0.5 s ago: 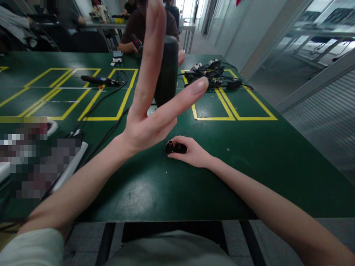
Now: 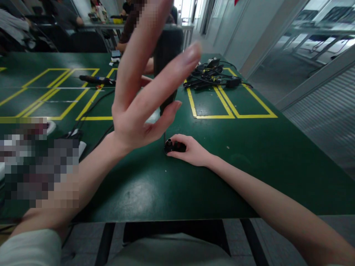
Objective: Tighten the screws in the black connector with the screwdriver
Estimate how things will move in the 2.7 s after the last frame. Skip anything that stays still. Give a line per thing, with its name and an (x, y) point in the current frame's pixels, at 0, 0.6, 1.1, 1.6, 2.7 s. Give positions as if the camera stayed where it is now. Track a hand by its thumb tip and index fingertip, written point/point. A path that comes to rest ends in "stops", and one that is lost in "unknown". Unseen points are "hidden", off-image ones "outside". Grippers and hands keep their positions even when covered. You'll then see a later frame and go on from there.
dark green-handled screwdriver: (167, 87) (156, 81) (154, 83) (149, 84) (159, 94)

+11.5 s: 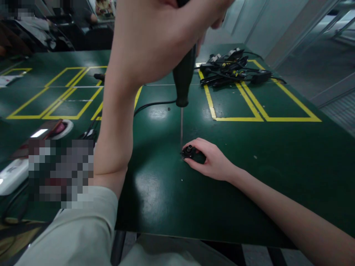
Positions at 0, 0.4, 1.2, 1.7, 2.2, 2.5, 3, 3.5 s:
dark green-handled screwdriver: (184, 80) (171, 121) (184, 136) (179, 136) (179, 135) (179, 133) (177, 136) (177, 136)
black connector: (192, 154) (192, 153) (202, 153) (192, 152) (190, 150) (196, 150) (195, 151) (222, 149)
right hand: (186, 159)/(184, 154) (186, 158)/(184, 152) (197, 158)/(195, 151) (185, 164)/(181, 146) (182, 161)/(187, 153) (191, 162)/(188, 146) (200, 168)/(198, 146) (211, 154)/(214, 150)

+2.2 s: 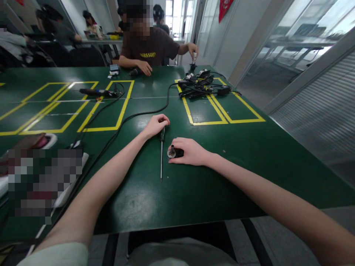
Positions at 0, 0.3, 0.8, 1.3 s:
black connector: (175, 152) (180, 151) (179, 152) (200, 149)
left hand: (167, 124)/(169, 124) (167, 115)/(168, 122) (146, 100)/(159, 116) (145, 101)/(159, 116)
right hand: (168, 163)/(172, 155) (176, 163)/(173, 148) (183, 166)/(180, 148) (192, 153)/(195, 150)

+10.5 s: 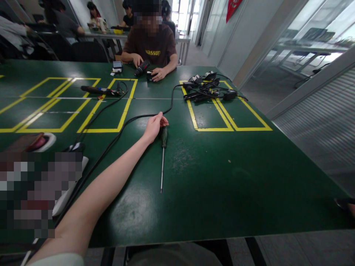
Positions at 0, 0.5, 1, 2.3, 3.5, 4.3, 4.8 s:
dark green-handled screwdriver: (164, 144) (164, 144) (164, 144) (159, 140) hidden (271, 149) (235, 187)
black connector: hidden hidden (246, 176) (179, 161) stops
left hand: (163, 109)/(166, 123) (163, 109)/(166, 123) (162, 111)/(167, 122) (155, 108)/(161, 119) (157, 108)/(163, 116) (165, 111)/(168, 120) (173, 132)/(178, 139)

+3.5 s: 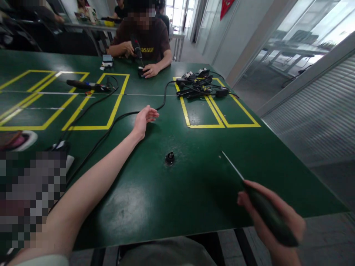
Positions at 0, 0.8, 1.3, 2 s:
dark green-handled screwdriver: hidden (256, 145) (222, 182) (214, 112)
left hand: (148, 105)/(155, 113) (156, 108)/(159, 117) (164, 129)/(169, 136) (165, 169)/(177, 158)

